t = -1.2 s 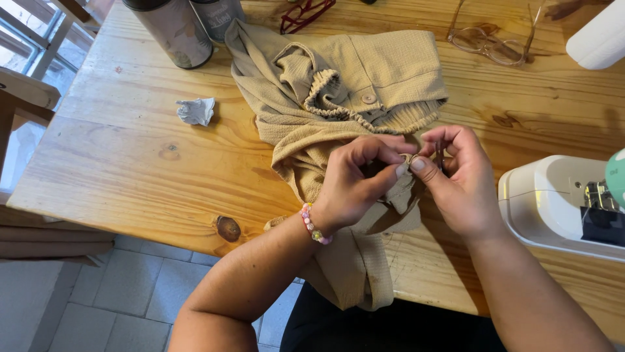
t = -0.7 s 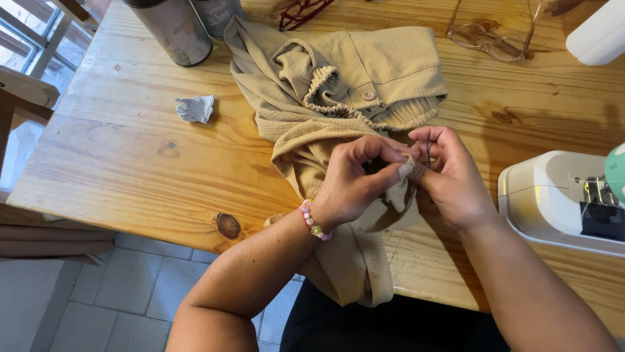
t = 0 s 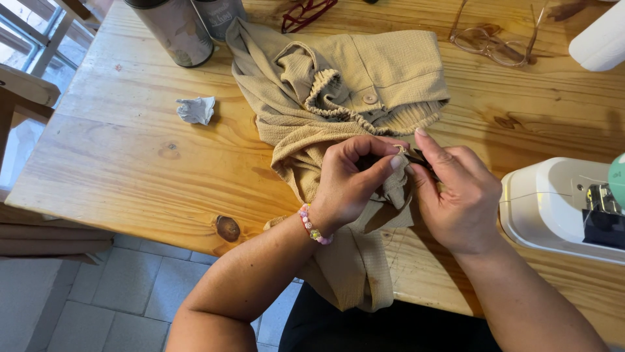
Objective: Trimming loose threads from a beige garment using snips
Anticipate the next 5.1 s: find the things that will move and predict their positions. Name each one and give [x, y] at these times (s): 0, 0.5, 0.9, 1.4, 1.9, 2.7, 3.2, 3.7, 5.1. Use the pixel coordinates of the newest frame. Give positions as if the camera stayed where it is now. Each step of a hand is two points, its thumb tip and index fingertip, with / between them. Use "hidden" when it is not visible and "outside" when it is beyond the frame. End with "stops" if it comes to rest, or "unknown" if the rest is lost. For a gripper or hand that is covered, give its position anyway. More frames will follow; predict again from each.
dark metal thread snips: [423, 161] [422, 160] [419, 162] [444, 169] [452, 168] [441, 162] [422, 160] [422, 161] [418, 164]
right hand: [413, 161]/[417, 130] [414, 160]/[419, 132] [414, 163]/[417, 132] [408, 167]/[415, 152] [418, 156]/[422, 160] [414, 162]/[428, 138] [412, 162]/[418, 130] [413, 161]/[416, 133] [411, 162]/[413, 133]

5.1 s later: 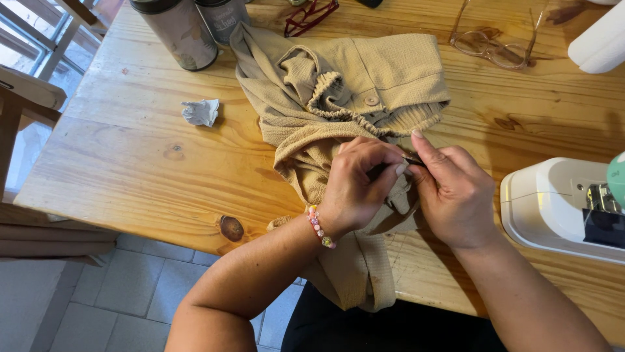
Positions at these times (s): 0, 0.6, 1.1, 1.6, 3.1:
dark metal thread snips: [420, 164] [452, 166] [446, 172] [451, 174] [435, 166]
right hand: [412, 163]/[414, 134] [417, 166]/[420, 151] [411, 172]/[419, 164] [412, 161]/[416, 158] [415, 158]/[422, 125]

